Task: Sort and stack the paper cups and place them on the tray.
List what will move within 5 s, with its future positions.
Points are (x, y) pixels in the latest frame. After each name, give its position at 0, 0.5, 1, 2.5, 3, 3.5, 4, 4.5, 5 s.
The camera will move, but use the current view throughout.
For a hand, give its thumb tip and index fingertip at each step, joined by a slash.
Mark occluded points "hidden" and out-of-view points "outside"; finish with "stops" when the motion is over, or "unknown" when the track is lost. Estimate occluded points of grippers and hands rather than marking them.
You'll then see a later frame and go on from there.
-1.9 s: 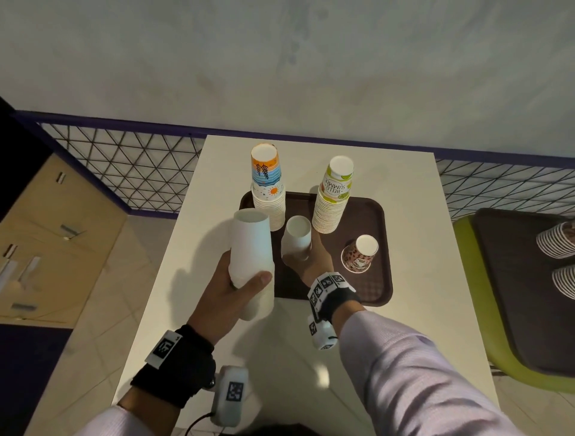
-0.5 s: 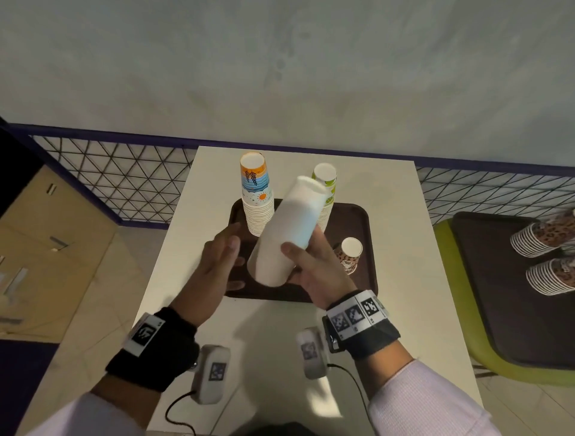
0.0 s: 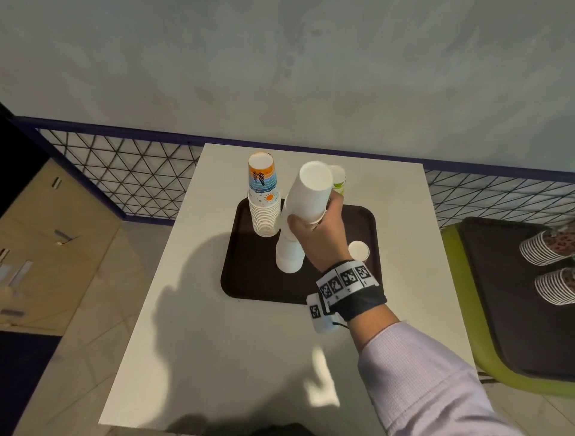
large stack of leopard-print cups: (557, 286) (557, 286) (557, 286) hidden hidden hidden (573, 281) (545, 268) (538, 263)

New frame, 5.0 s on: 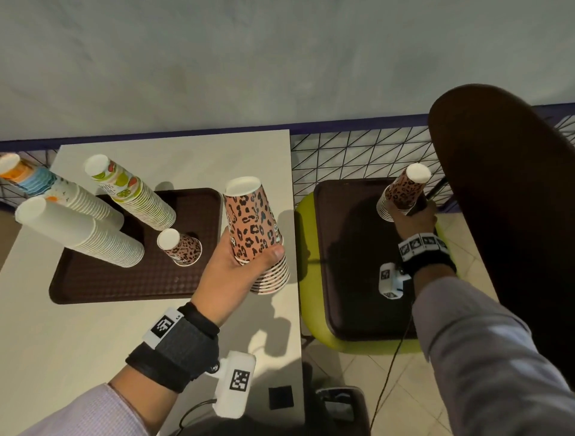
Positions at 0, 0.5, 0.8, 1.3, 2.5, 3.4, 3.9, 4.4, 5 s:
large stack of leopard-print cups: (256, 235) (246, 238) (232, 242) (165, 276) outside outside outside (28, 247) (132, 199)
small stack of leopard-print cups: (403, 191) (396, 189) (387, 204) (341, 239) (163, 235) (79, 251) stops
left hand: (281, 250)/(263, 224) (269, 255)/(256, 228) (256, 259)/(241, 231) (186, 293)/(182, 264) (1, 317)/(5, 274) outside/(6, 265) outside/(12, 266) outside/(11, 254) (24, 227)/(6, 187)
right hand: (385, 204)/(429, 201) (378, 197)/(410, 186) (367, 216)/(405, 197) (312, 252)/(340, 232) (151, 246)/(183, 224) (84, 278)/(122, 252) (3, 292)/(26, 267) (3, 269)/(44, 238) (119, 216)/(146, 190)

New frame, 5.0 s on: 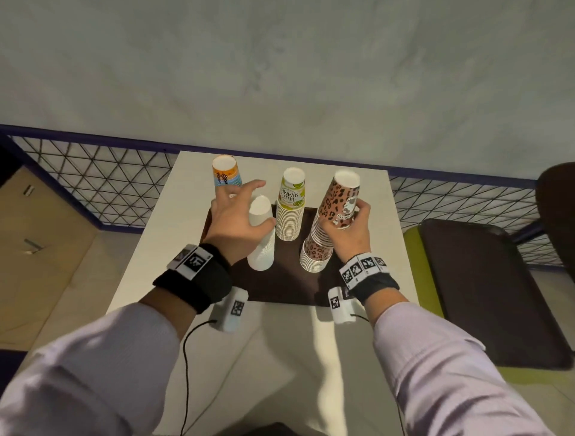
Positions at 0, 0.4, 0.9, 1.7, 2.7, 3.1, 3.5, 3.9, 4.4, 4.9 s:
tall stack of white paper cups: (261, 232) (263, 233) (260, 234) hidden (248, 203) stops
large stack of leopard-print cups: (336, 209) (325, 236) (327, 236) (332, 235) (334, 226) (335, 224) (335, 224) (334, 224) (333, 220) (333, 220)
stack of green-patterned cups: (290, 204) (290, 204) (290, 204) (297, 214) (300, 222) (304, 224) (302, 225) (302, 225) (297, 217) (297, 217)
left hand: (272, 218)/(261, 183) (268, 222)/(265, 191) (261, 224)/(261, 192) (309, 192)/(301, 155) (308, 204)/(310, 177) (311, 208)/(314, 182) (307, 208)/(314, 185) (311, 213)/(317, 183) (279, 155)/(276, 135) (229, 172)/(222, 135)
right hand: (320, 221)/(348, 203) (310, 242)/(338, 221) (322, 240)/(340, 214) (320, 236)/(345, 193) (332, 226)/(337, 191) (331, 221)/(339, 187) (330, 221)/(339, 186) (328, 223)/(343, 181) (339, 208)/(347, 177) (269, 245)/(272, 204)

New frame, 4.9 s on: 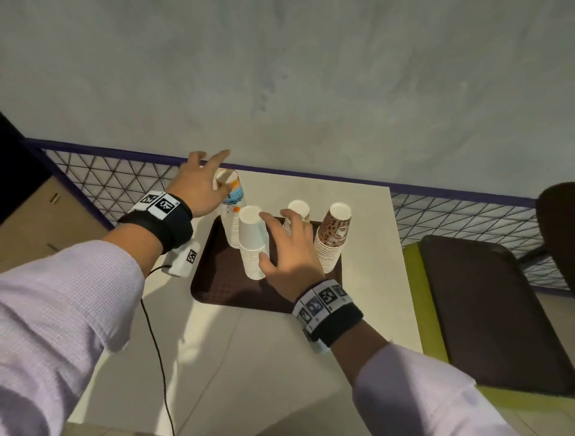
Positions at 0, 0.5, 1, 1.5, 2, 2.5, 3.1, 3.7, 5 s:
tall stack of white paper cups: (253, 241) (241, 237) (240, 236) (242, 232) (241, 228) (241, 224) (248, 231) (248, 233) (255, 235)
stack of green-patterned cups: (296, 219) (296, 219) (296, 219) (296, 219) (296, 219) (296, 219) (281, 235) (283, 232) (289, 237)
stack of orange and blue cups: (233, 207) (220, 203) (224, 204) (219, 214) (212, 223) (210, 202) stops
left hand: (230, 185)/(225, 151) (230, 197)/(232, 159) (234, 195)/(237, 165) (227, 203)/(231, 174) (216, 211)/(221, 182) (237, 206)/(233, 163) (253, 225)/(270, 195) (258, 231)/(269, 196) (294, 221)/(306, 202)
right hand: (262, 252)/(266, 214) (231, 230)/(242, 195) (240, 238)/(249, 203) (242, 233)/(248, 197) (244, 225)/(250, 189) (275, 203)/(286, 174) (284, 228)/(288, 198) (287, 213)/(303, 179) (326, 230)/(339, 199)

